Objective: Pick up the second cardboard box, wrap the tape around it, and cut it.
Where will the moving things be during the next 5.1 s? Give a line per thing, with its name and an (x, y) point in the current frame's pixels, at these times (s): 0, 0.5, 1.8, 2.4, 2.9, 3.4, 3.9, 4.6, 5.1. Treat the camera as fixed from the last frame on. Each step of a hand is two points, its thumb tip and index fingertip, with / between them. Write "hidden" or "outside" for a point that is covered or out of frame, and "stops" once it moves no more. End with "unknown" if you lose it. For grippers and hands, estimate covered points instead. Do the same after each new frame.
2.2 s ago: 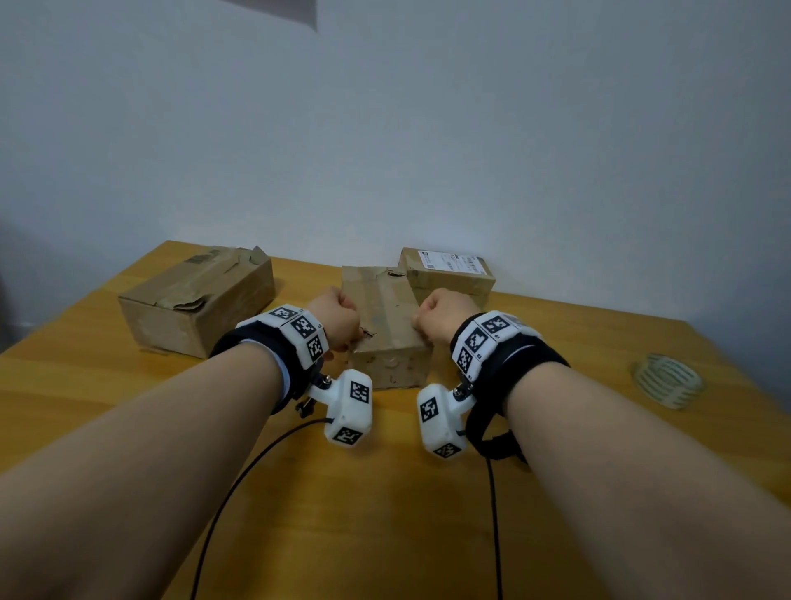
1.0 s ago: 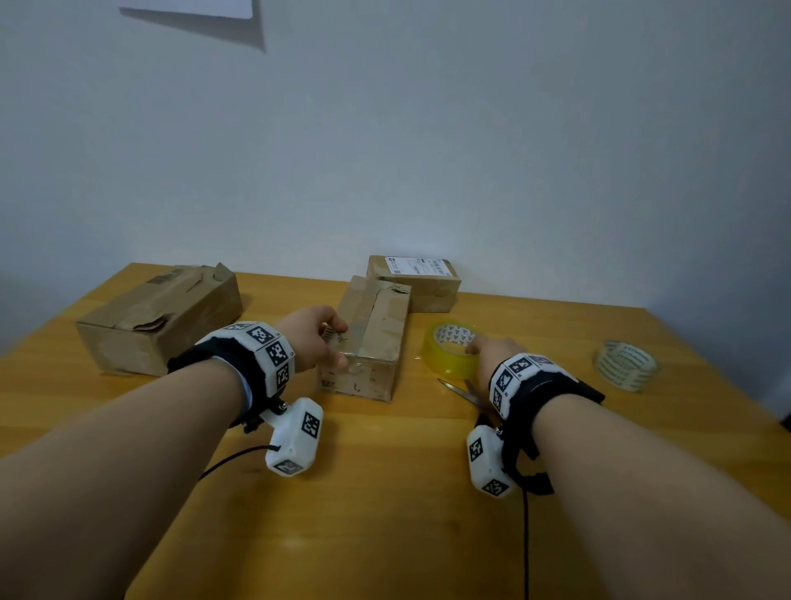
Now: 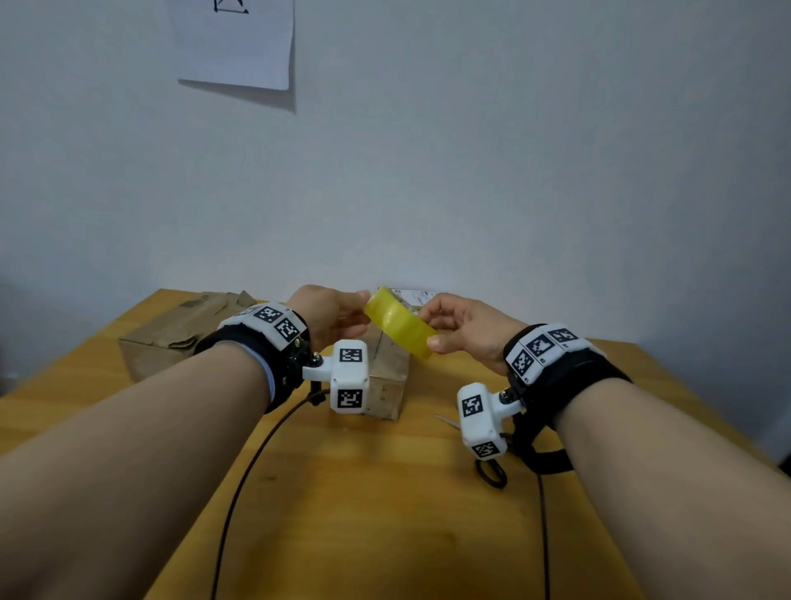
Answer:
yellow tape roll: (400, 323) (400, 324) (411, 290) (400, 291) (400, 281) (407, 282) (408, 280) (392, 339) (427, 339)
left hand: (371, 299)/(367, 308) (380, 299)/(376, 305) (374, 324)/(376, 330) (351, 302)/(361, 293) (357, 295)/(360, 295) (379, 298)/(378, 311) (371, 286)/(376, 286) (367, 307)/(374, 309) (369, 334)/(365, 338)
right hand: (430, 349)/(422, 328) (383, 340)/(383, 321) (405, 341)/(409, 327) (398, 329)/(397, 305) (388, 325)/(400, 318) (402, 326)/(411, 322) (398, 320)/(414, 320) (418, 293)/(430, 283) (427, 319)/(417, 305)

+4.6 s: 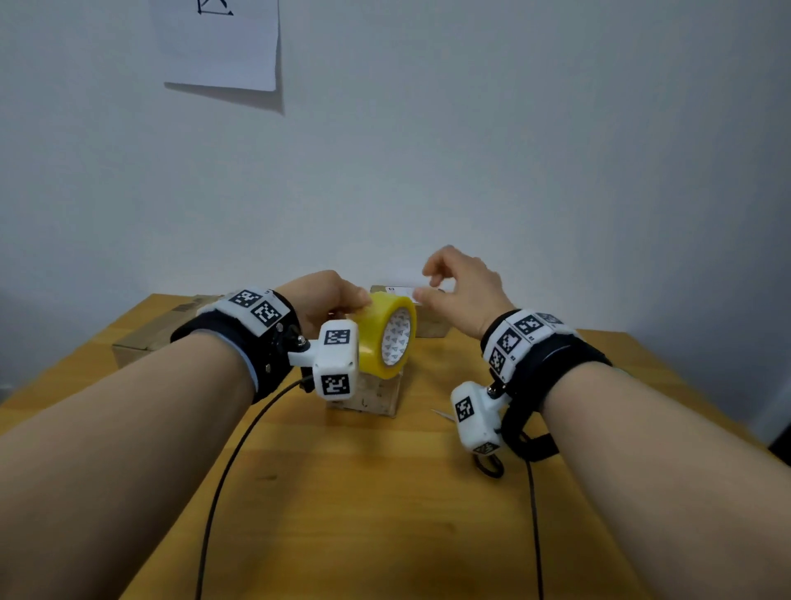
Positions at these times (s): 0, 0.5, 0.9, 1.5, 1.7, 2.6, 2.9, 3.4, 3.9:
long brown cardboard box: (372, 385) (372, 385) (372, 385) (372, 385) (372, 385) (372, 385) (372, 385) (372, 385) (358, 335)
yellow tape roll: (386, 335) (420, 334) (413, 315) (391, 315) (377, 312) (427, 347) stops
left hand: (360, 305)/(367, 306) (363, 330)/(359, 335) (357, 320)/(361, 323) (335, 297)/(332, 312) (314, 300)/(315, 313) (315, 348)/(318, 352) (322, 352)/(324, 360) (332, 356)/(328, 364) (369, 364)/(353, 329)
right hand: (410, 289)/(422, 278) (420, 315)/(409, 301) (423, 303)/(407, 279) (403, 312)/(393, 282) (377, 318)/(378, 287) (406, 340)/(392, 321) (403, 343)/(392, 323) (402, 340)/(392, 322) (402, 347)/(396, 320)

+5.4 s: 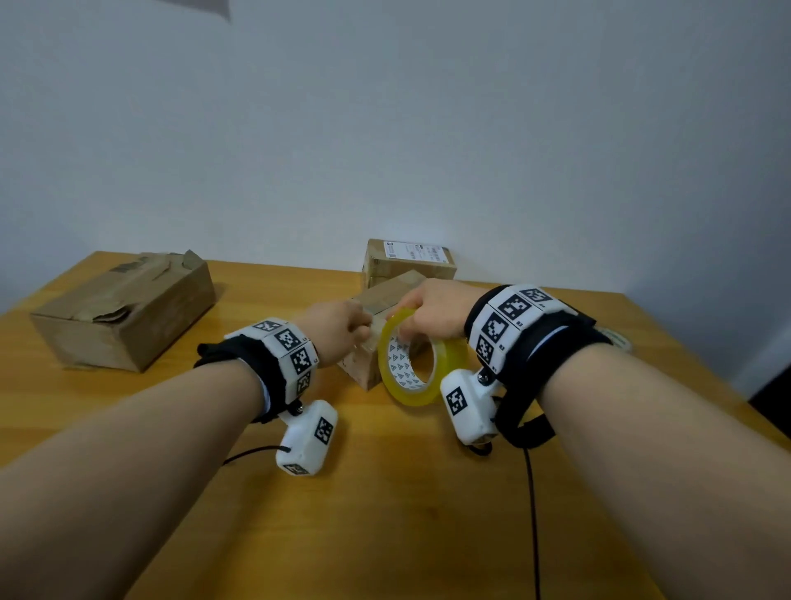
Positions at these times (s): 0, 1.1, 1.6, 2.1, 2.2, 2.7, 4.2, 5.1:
long brown cardboard box: (378, 320) (439, 330) (467, 333) stops
yellow tape roll: (418, 359) (383, 369) (389, 360) (395, 350) (396, 348) (395, 347) (376, 372) (343, 386)
black-handled scissors: (477, 445) hidden hidden (479, 408) (486, 379) (404, 291) (441, 342) (435, 386)
left hand: (368, 326)/(370, 323) (359, 333)/(352, 345) unknown

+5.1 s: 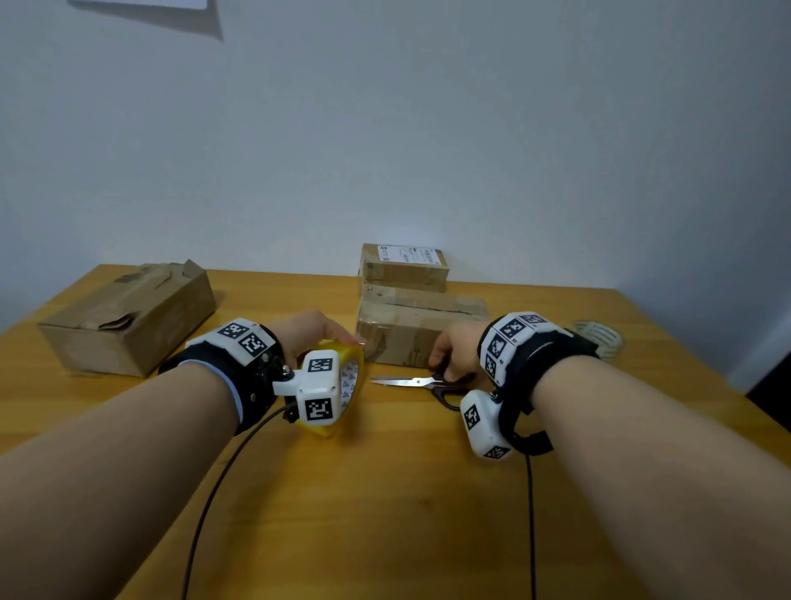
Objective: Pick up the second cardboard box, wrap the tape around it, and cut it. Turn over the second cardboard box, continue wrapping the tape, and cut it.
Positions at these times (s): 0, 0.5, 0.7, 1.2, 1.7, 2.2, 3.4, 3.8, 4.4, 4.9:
long brown cardboard box: (418, 328) (392, 328) (382, 328) (375, 326) (389, 337) (389, 337) (446, 332) (409, 326) (295, 335) (282, 331)
yellow tape roll: (339, 385) (325, 363) (324, 365) (319, 363) (331, 352) (367, 370) (551, 325) (518, 376) hidden hidden
left hand: (351, 347)/(351, 350) (342, 339)/(333, 349) (337, 332)/(337, 338) (325, 331)/(331, 336) (334, 321)/(344, 306) (370, 357)/(366, 302) (425, 314)/(438, 274) (386, 336)/(417, 308) (320, 350)/(326, 313) (336, 358)/(338, 332)
right hand: (448, 374)/(434, 363) (367, 322)/(380, 316) (363, 323)/(377, 316) (375, 337)/(377, 317) (328, 299)/(338, 306) (365, 320)/(382, 327) (529, 324)/(546, 318) (507, 344)/(516, 350) (357, 336)/(368, 321) (345, 336)/(355, 329)

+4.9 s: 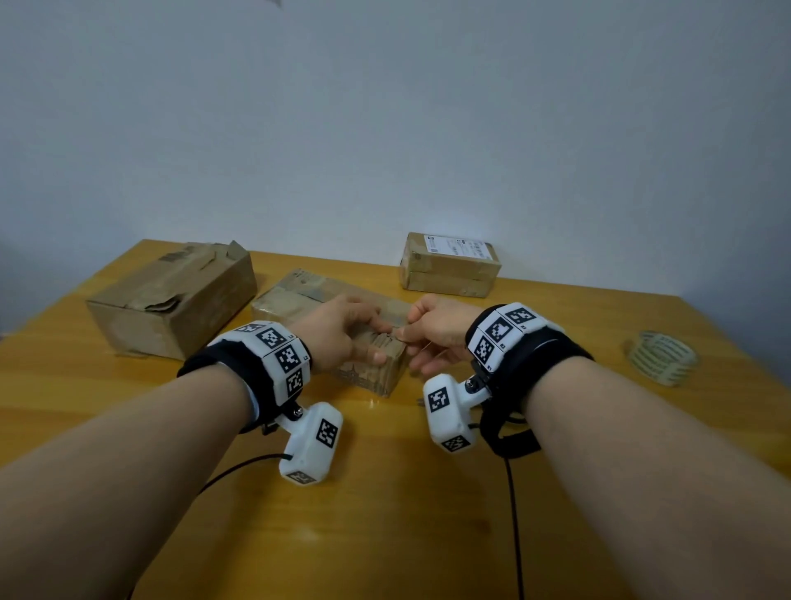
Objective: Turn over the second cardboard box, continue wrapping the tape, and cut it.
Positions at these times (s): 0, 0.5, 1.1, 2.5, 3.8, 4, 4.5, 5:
long brown cardboard box: (336, 327) (344, 329) (393, 325) (409, 336) stops
yellow tape roll: hidden hidden hidden (595, 404) (423, 292) (427, 315) (474, 297) (495, 331)
left hand: (389, 358)/(390, 330) (378, 361)/(390, 339) (350, 309)/(356, 310) (374, 332)/(361, 286) (427, 287)/(392, 279) (418, 279)/(417, 251) (400, 234)/(396, 234) (331, 288)/(335, 295)
right hand: (397, 335)/(408, 328) (394, 329)/(401, 297) (377, 337)/(403, 353) (613, 419)/(611, 400) (427, 313)/(419, 290) (433, 336)/(428, 314) (445, 276)/(455, 276) (455, 327)/(446, 287)

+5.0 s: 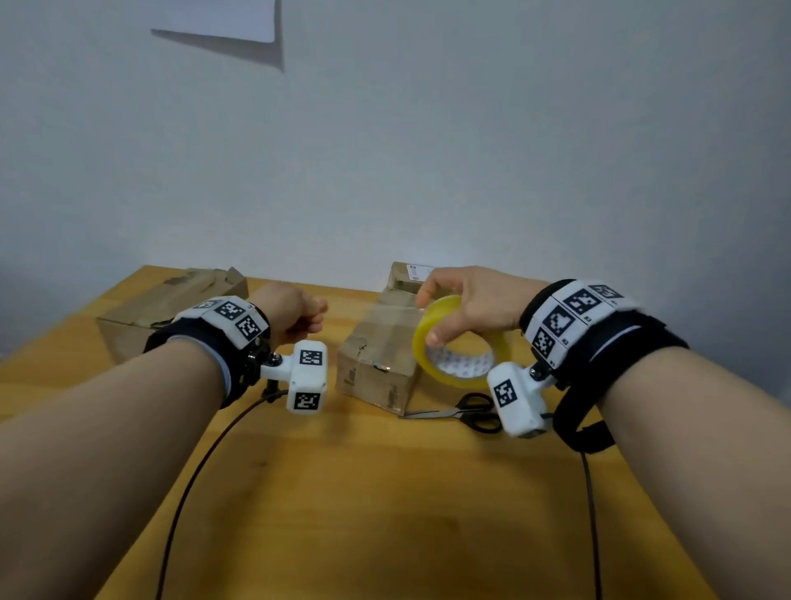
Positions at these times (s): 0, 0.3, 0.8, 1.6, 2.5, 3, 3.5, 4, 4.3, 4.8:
long brown cardboard box: (386, 350) (386, 350) (386, 350) (386, 350) (390, 344) (396, 343) (399, 343) (396, 331) (399, 328) (428, 337)
yellow tape roll: (461, 345) (461, 352) (459, 367) (456, 383) (445, 389) (441, 393) (440, 394) (433, 392) (424, 385) (406, 386)
left hand: (320, 308)/(323, 313) (323, 319)/(327, 325) (328, 336)/(328, 338) (339, 348)/(338, 355) (364, 325)/(344, 318) (347, 337)/(345, 344) (372, 328)/(362, 322) (402, 377)/(398, 327) (381, 362)/(396, 323) (362, 355)/(412, 327)
right hand: (425, 340)/(418, 307) (431, 347)/(413, 314) (431, 361)/(413, 337) (429, 380)/(409, 358) (415, 379)/(401, 357) (414, 381)/(402, 359) (414, 384)/(403, 362) (400, 377)/(395, 357) (387, 357)/(407, 348) (451, 375)/(448, 384)

